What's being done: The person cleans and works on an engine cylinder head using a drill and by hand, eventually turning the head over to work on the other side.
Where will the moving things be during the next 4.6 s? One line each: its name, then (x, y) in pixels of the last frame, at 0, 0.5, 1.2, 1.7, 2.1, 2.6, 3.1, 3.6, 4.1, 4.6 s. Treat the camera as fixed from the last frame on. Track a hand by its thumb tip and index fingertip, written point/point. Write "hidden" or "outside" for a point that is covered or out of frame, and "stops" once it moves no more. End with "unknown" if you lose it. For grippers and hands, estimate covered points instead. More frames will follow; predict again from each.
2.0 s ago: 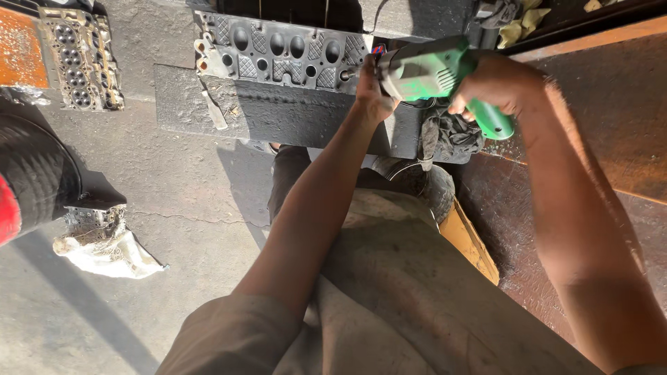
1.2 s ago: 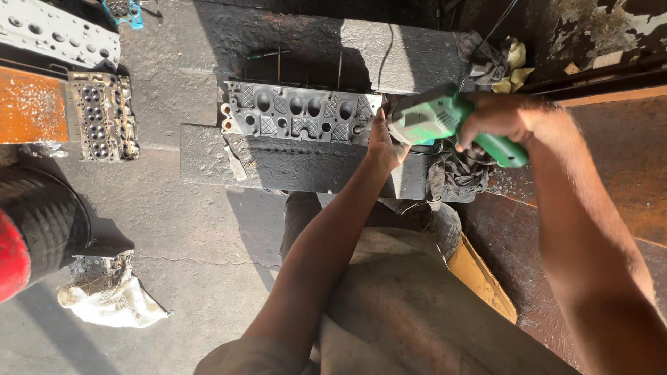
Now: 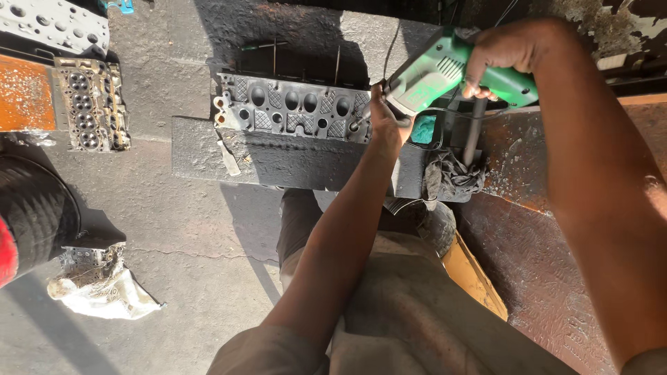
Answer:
green electric drill: (432, 76) (439, 83) (409, 180) (439, 203) (399, 188) (402, 145) (383, 185) (195, 210) (160, 167) (91, 81)
left hand: (373, 89)/(398, 84) (378, 89)/(397, 85) (379, 145)/(397, 148) (406, 160)/(409, 163) (374, 142)/(387, 144) (366, 130)/(379, 136) (219, 198)/(242, 196) (130, 116)/(142, 113) (99, 71)/(114, 71) outside
right hand: (470, 93)/(466, 94) (479, 104)/(475, 107) (443, 226)/(433, 169) (479, 232)/(466, 200) (440, 226)/(428, 173) (437, 187)/(423, 141) (403, 239)/(406, 165) (248, 223)/(196, 215) (222, 195)/(173, 180) (277, 121)/(285, 109)

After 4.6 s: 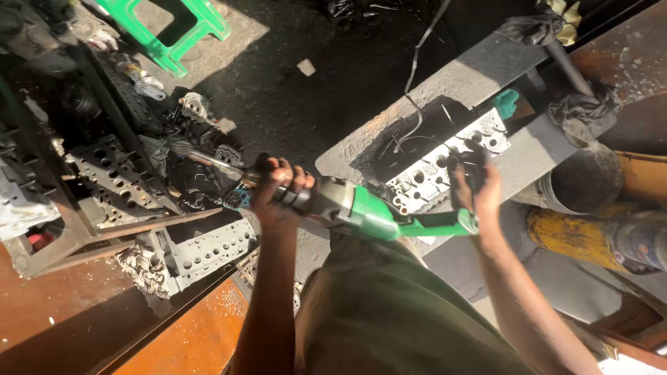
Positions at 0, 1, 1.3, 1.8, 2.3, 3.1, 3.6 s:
green electric drill: (360, 210) (433, 160) (469, 171) (617, 203) (571, 247) (476, 321) (469, 307)
left hand: (281, 173)/(275, 168) (434, 81)/(426, 82) (510, 99)/(501, 98) (665, 177)/(647, 180) (591, 255)/(567, 257) (492, 345)/(470, 340) (492, 335)/(474, 332)
right hand: (473, 158)/(463, 148) (449, 210)/(469, 177) (447, 208)/(488, 184) (579, 231)/(634, 227) (565, 232)/(581, 260) (482, 294)/(476, 330) (455, 291)/(483, 327)

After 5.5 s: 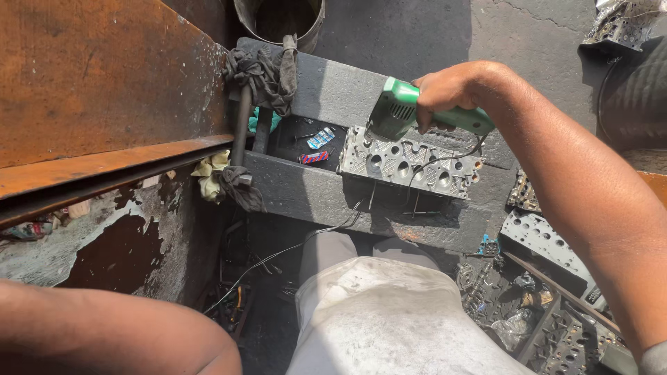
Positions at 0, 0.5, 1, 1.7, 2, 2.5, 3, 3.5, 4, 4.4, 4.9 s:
green electric drill: (396, 109) (403, 114) (415, 122) (402, 141) (394, 153) (360, 174) (357, 193) (368, 199) (365, 196) (337, 214) (226, 238)
right hand: (425, 122)/(423, 109) (420, 132)/(418, 128) (431, 154)/(419, 126) (424, 174)/(409, 149) (406, 184)/(400, 167) (385, 209)/(366, 161) (384, 213)/(357, 181) (384, 212)/(360, 199) (385, 206)/(355, 200) (357, 219)/(331, 204) (274, 283)/(246, 248)

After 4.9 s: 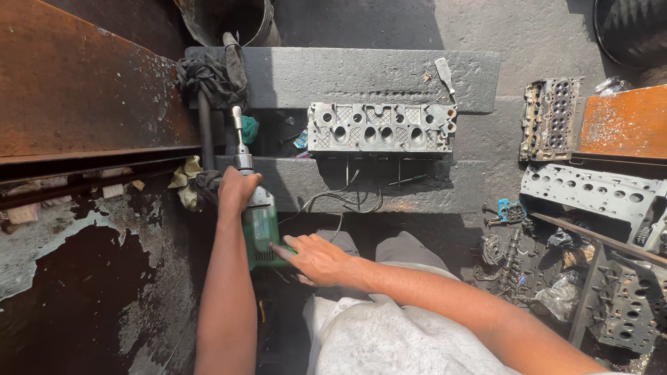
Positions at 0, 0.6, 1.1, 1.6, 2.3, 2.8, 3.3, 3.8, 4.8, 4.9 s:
green electric drill: (260, 226) (246, 212) (231, 213) (214, 194) (225, 188) stops
silver engine cylinder head with studs: (381, 128) (381, 128) (381, 128) (381, 128) (358, 128) (368, 124) (372, 119) (374, 118) (348, 147) (334, 148)
left hand: (260, 178)/(245, 176) (257, 173)/(248, 173) (226, 175)/(215, 175) (225, 165)/(188, 160) (307, 151)/(301, 154) (315, 153)/(313, 158) (313, 147)/(310, 154) (312, 145)/(309, 156) (298, 168)/(297, 168) (288, 157)/(288, 159)
right hand: (304, 275)/(279, 239) (342, 245)/(338, 223) (406, 215)/(410, 201) (409, 137)/(408, 134) (404, 109)/(399, 116) (403, 113)/(395, 118) (412, 102)/(398, 109) (424, 95)/(408, 98) (379, 149)/(382, 157) (372, 140)/(376, 151)

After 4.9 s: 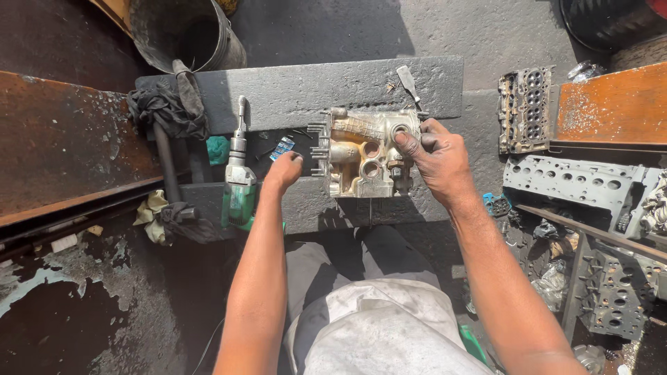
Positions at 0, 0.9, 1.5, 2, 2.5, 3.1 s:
silver engine cylinder head with studs: (370, 154) (368, 175) (361, 157) (356, 143) (350, 149) (305, 170)
left hand: (308, 154)/(307, 155) (341, 119)/(320, 126) (329, 127)/(313, 124) (334, 148)/(318, 133) (327, 141)/(310, 127) (273, 177)/(268, 166)
right hand: (398, 143)/(401, 154) (392, 156)/(401, 176) (383, 153)/(389, 166) (381, 178)/(384, 179) (377, 172)/(389, 184) (326, 195)/(347, 190)

